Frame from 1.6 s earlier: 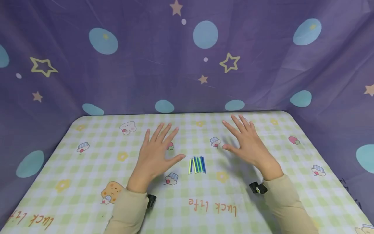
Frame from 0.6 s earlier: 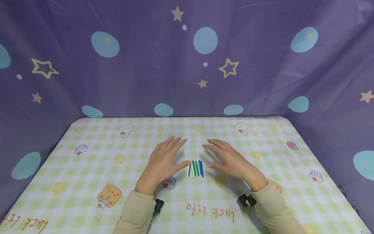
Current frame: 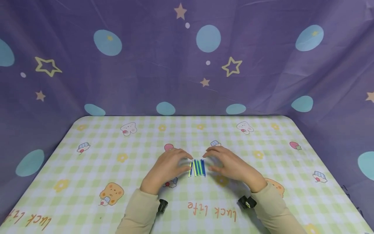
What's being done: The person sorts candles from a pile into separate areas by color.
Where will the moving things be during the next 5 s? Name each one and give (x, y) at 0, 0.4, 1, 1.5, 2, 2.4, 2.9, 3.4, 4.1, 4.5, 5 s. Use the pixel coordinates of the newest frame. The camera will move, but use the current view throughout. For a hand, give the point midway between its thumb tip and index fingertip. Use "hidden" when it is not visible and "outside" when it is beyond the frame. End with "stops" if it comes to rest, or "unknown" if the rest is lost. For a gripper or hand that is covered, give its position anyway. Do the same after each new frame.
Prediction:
blue candle: (204, 168) (204, 168) (205, 168) (208, 169) (214, 169) (214, 170) (210, 154) (202, 143) stops
blue candle: (191, 169) (191, 169) (192, 171) (191, 170) (191, 168) (191, 168) (193, 167) (192, 161) (189, 153) (191, 150) (196, 147)
left hand: (187, 164) (187, 168) (187, 169) (188, 167) (188, 168) (188, 168) (188, 166) (187, 158) (184, 152) (185, 149) (191, 145)
right hand: (202, 163) (202, 167) (201, 172) (204, 170) (209, 171) (211, 170) (208, 155) (200, 143) (197, 143) (198, 142) (202, 152)

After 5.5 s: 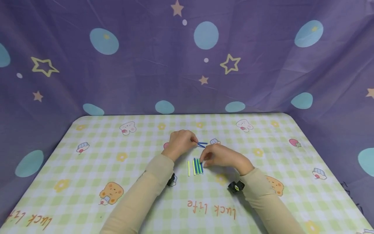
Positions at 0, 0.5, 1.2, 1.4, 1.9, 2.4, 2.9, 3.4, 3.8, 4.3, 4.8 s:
blue candle: (202, 167) (202, 167) (203, 167) (203, 167) (205, 167) (205, 161) (203, 149) (197, 144) stops
blue candle: (195, 166) (195, 166) (195, 166) (195, 166) (195, 166) (195, 166) (195, 168) (193, 168) (193, 167) (194, 165) (194, 158)
left hand: (193, 143) (192, 143) (191, 141) (189, 142) (189, 144) (190, 155) (192, 164) (190, 166) (189, 166) (190, 164) (188, 154)
right hand: (198, 164) (198, 166) (199, 167) (199, 167) (201, 166) (201, 159) (202, 148) (194, 144) (195, 144) (196, 143) (197, 151)

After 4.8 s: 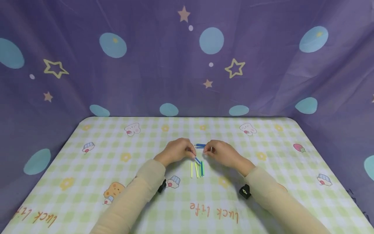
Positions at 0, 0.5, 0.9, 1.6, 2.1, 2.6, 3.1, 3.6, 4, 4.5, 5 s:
blue candle: (198, 160) (200, 151) (200, 150) (200, 148) stops
blue candle: (202, 169) (202, 169) (202, 169) (202, 173) (204, 170) (205, 170) (205, 163) (201, 150) stops
yellow candle: (192, 170) (192, 170) (192, 170) (192, 170) (192, 170) (192, 170) (191, 171) (189, 169) (185, 163) (183, 161) (173, 150)
left hand: (191, 156) (193, 149) (194, 149) (192, 147) (189, 148) (189, 155) (188, 166) (185, 166) (180, 164) (178, 160) (170, 150)
right hand: (201, 153) (198, 168) (196, 170) (198, 172) (198, 172) (199, 172) (199, 165) (198, 151) (196, 150) (196, 149) (195, 154)

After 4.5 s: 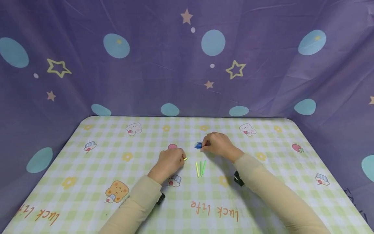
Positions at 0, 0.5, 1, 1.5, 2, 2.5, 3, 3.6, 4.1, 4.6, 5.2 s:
yellow candle: (184, 160) (175, 150) (167, 149) (165, 147) (165, 148) (163, 151) stops
yellow candle: (198, 170) (198, 170) (198, 170) (197, 171) (195, 170) (180, 157) (166, 151) stops
left hand: (179, 160) (171, 150) (163, 149) (161, 147) (160, 148) (163, 159) (179, 175) (181, 175) (193, 170) (196, 170) (193, 168)
right hand: (197, 149) (196, 154) (192, 165) (190, 170) (189, 170) (177, 157) (163, 151) (165, 144) (191, 150) (203, 159) (205, 167)

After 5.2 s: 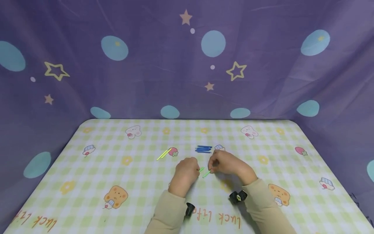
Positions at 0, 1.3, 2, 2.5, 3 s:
green candle: (201, 170) (208, 162) (225, 159) (234, 158) (234, 158)
green candle: (207, 174) (229, 156) (232, 155) (236, 157) (236, 156)
left hand: (193, 172) (206, 161) (219, 157) (227, 156) (227, 155)
right hand: (206, 171) (227, 156) (231, 156) stops

